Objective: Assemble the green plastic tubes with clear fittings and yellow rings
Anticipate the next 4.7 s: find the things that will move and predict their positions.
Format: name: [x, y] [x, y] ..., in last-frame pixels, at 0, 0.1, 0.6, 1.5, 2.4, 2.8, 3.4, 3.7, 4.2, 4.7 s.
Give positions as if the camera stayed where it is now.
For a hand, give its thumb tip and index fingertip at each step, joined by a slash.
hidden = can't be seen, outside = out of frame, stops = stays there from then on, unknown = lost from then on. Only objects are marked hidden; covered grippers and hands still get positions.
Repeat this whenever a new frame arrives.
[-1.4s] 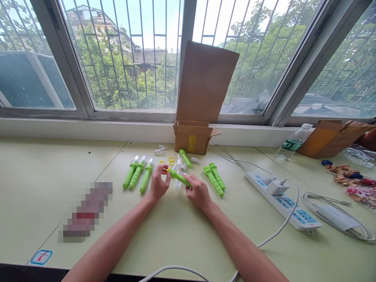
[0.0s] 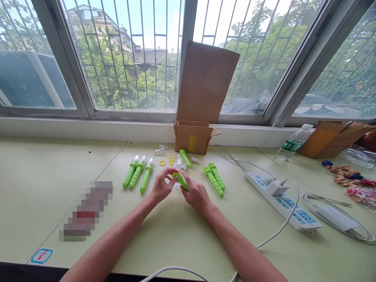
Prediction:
green plastic tube: [183, 183] [183, 183] [183, 184] [184, 183] [186, 183] [185, 185] [185, 187] [185, 188] [185, 191] [187, 195]

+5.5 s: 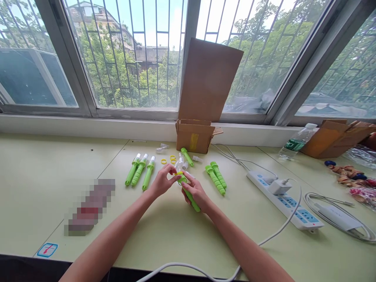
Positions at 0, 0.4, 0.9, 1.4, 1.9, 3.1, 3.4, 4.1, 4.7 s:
right hand: [183, 183]/[182, 171] [183, 183]/[181, 171] [184, 182]/[181, 171] [184, 181]/[181, 171] [184, 182]/[179, 172] [179, 189]/[179, 172] stops

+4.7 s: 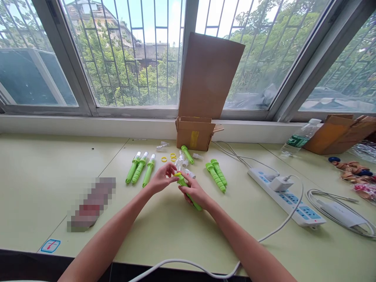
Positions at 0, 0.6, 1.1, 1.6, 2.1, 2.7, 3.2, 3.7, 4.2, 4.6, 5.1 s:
green plastic tube: [187, 190] [187, 190] [187, 190] [189, 190] [191, 191] [193, 188] [187, 179] [189, 188] [187, 181] stops
yellow ring: [177, 174] [178, 174] [178, 175] [180, 174] [183, 172] [184, 170] [182, 170] stops
right hand: [179, 187]/[177, 171] [180, 188]/[177, 171] [180, 188]/[177, 172] [180, 186]/[181, 171] [184, 184]/[182, 169] [186, 183]/[181, 171] [181, 180]/[182, 182] [181, 180]/[182, 184] [180, 181]/[181, 183] [181, 179]/[179, 180] [179, 183]/[180, 183]

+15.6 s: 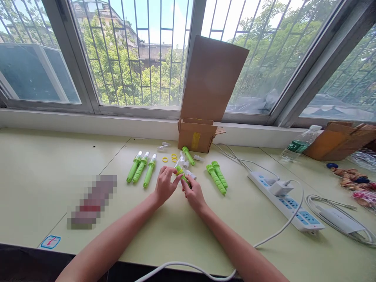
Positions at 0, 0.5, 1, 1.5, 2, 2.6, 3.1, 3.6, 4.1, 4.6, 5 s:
green plastic tube: [184, 179] [186, 183] [185, 182] [185, 180] [185, 184] [185, 181] [186, 184] [185, 185] [184, 186] [184, 186] [191, 176]
yellow ring: [179, 172] [180, 172] [180, 172] [180, 171] [181, 172] [180, 172] [180, 172] [180, 172] [179, 172] [178, 173] [190, 164]
left hand: [181, 176]/[177, 176] [182, 176]/[177, 175] [181, 176]/[178, 176] [183, 178]/[179, 175] [181, 176]/[178, 176] [181, 175]/[177, 175] [181, 176]/[177, 176] [181, 176]/[177, 176] [181, 175]/[177, 176] [181, 175]/[175, 174] [178, 174]/[172, 165]
right hand: [181, 180]/[180, 181] [182, 180]/[182, 181] [179, 184]/[181, 181] [181, 179]/[180, 182] [184, 178]/[181, 185] [180, 181]/[180, 181] [182, 180]/[182, 185] [181, 181]/[180, 184] [183, 178]/[182, 188] [184, 177]/[180, 186] [193, 173]/[187, 176]

